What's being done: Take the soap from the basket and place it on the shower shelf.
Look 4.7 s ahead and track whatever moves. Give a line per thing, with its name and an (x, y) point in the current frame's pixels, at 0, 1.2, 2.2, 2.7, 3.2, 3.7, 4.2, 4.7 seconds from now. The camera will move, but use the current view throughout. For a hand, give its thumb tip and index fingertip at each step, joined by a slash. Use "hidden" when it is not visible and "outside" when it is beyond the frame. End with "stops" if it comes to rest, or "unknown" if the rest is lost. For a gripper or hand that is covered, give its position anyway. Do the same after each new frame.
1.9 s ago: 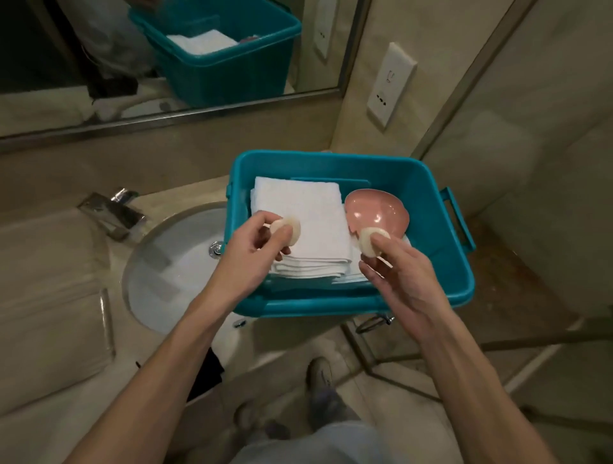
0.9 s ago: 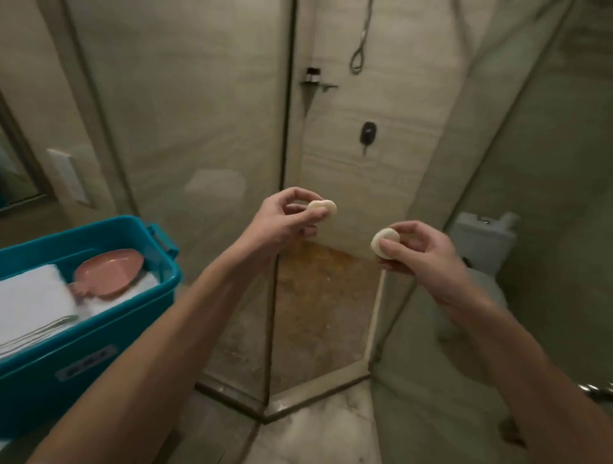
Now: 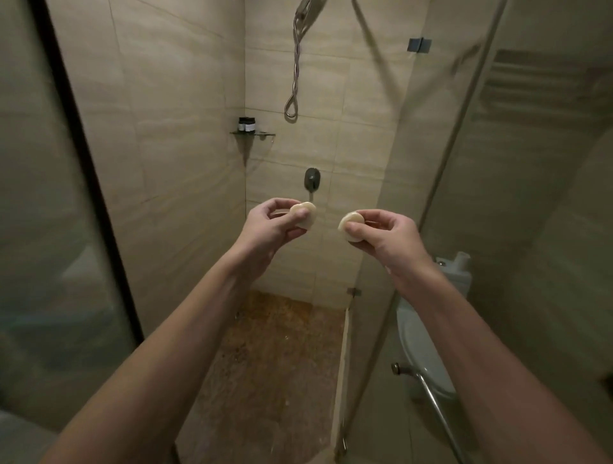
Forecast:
small round white soap: (304, 213) (255, 125) (255, 111) (265, 122) (264, 129) hidden hidden hidden
small round white soap: (351, 225) (281, 127) (271, 122) (273, 127) (270, 130) stops
left hand: (306, 211)/(303, 207) (254, 126)/(251, 124) (257, 113)/(257, 111) (267, 125)/(268, 122) (266, 128)/(267, 128) (266, 129)/(263, 127) stops
right hand: (346, 227)/(350, 219) (280, 129)/(282, 126) (271, 124)/(274, 122) (271, 130)/(273, 126) (268, 130)/(270, 130) (268, 130)/(268, 126) stops

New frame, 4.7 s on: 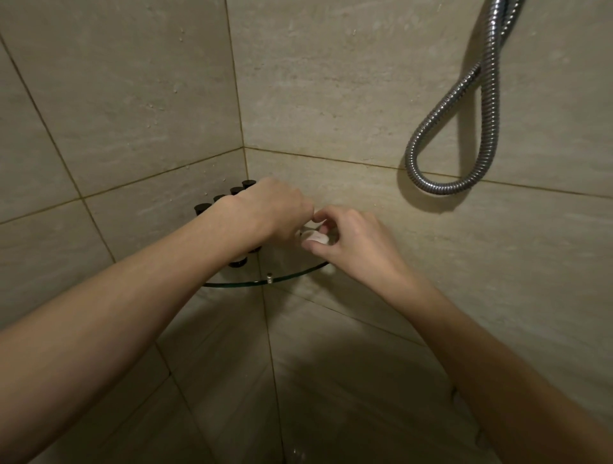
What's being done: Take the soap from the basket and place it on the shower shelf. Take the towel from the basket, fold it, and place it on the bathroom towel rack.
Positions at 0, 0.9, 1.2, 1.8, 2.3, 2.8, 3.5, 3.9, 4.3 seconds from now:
small round white soap: (318, 237) (300, 259) hidden hidden hidden hidden hidden hidden hidden
left hand: (300, 225)/(289, 223) (372, 423)/(382, 392) outside outside unknown
right hand: (302, 239)/(312, 215) (393, 409)/(384, 428) outside unknown

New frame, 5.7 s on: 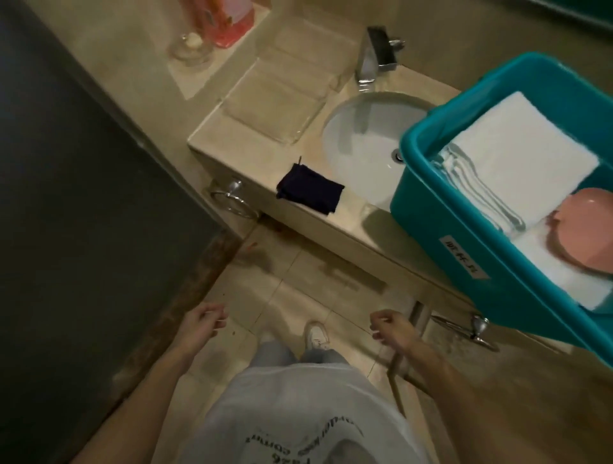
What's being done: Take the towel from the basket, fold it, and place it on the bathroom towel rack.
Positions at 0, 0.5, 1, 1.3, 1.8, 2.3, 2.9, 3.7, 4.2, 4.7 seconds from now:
folded plain white towel: (517, 163) (517, 163) (517, 163) (517, 163) (517, 166) (522, 163) (603, 124) hidden hidden hidden
left hand: (219, 310)/(225, 309) (269, 250)/(278, 249) (477, 131)/(489, 121) (545, 127)/(548, 102) (533, 129)/(520, 97) (526, 137)/(527, 95) (578, 78)/(568, 89) unknown
right hand: (374, 319)/(371, 320) (398, 243)/(400, 234) (568, 186)/(573, 175) (580, 163)/(607, 157) (585, 155)/(580, 160) (574, 135)/(578, 153) outside unknown

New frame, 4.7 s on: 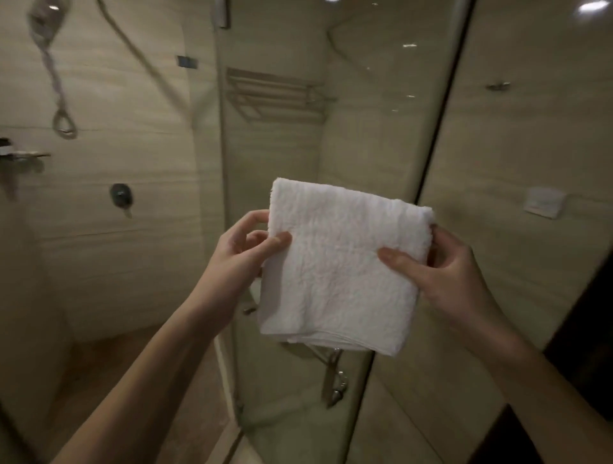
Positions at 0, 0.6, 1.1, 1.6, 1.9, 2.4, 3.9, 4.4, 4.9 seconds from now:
folded plain white towel: (343, 266) (501, 320) (568, 318) (538, 274) (485, 243) (391, 175) (262, 81) (245, 62) (243, 63)
left hand: (288, 237)/(290, 228) (459, 281)/(461, 270) (528, 283)/(522, 275) (507, 255)/(495, 247) (459, 230)/(448, 223) (367, 167)/(363, 161) (247, 64)/(245, 58) (232, 45)/(230, 42) (229, 51)/(227, 52)
right hand: (384, 253)/(392, 230) (561, 314)/(565, 291) (612, 304)/outside (565, 260)/(563, 247) (506, 234)/(502, 222) (403, 168)/(403, 160) (272, 70)/(274, 69) (255, 49)/(258, 47) (249, 55)/(254, 56)

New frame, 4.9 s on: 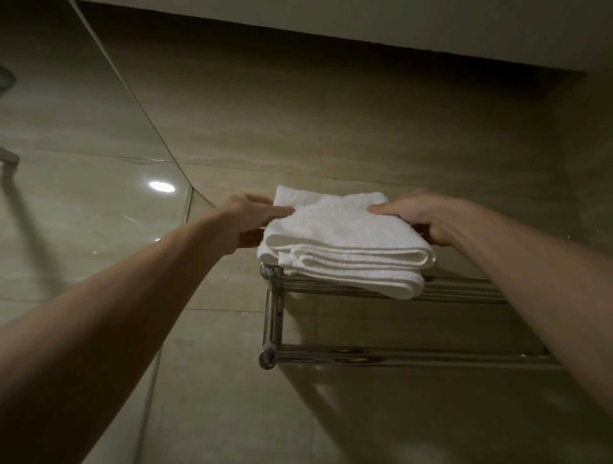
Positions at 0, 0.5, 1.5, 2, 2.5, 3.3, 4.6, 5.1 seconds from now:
folded plain white towel: (343, 241) (340, 255) (384, 258) (386, 263) (393, 273) hidden hidden hidden
left hand: (295, 212)/(289, 218) (287, 230)/(279, 241) (352, 254)/(333, 240) (345, 278)/(325, 246) outside/(493, 421) unknown
right hand: (365, 217)/(379, 224) (370, 219)/(378, 230) (418, 261)/(403, 259) (433, 274)/(421, 275) outside unknown

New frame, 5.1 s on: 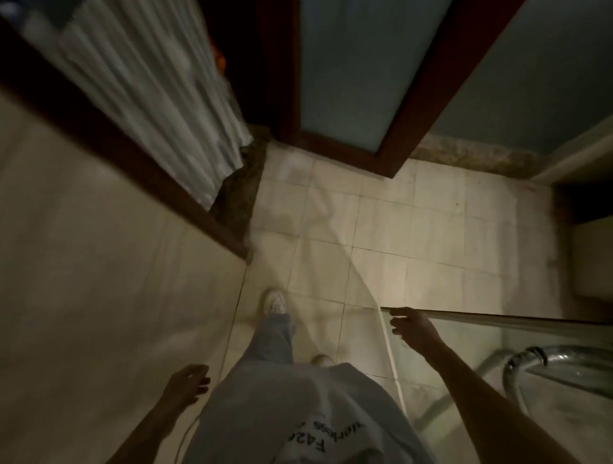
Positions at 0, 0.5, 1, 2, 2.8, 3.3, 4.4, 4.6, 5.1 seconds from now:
left hand: (204, 370)/(207, 373) (275, 163)/(279, 167) (338, 124)/(339, 128) outside outside outside outside outside outside
right hand: (397, 325)/(391, 320) (370, 330)/(367, 328) (461, 210)/(456, 212) (554, 244)/(545, 250) outside outside outside outside outside

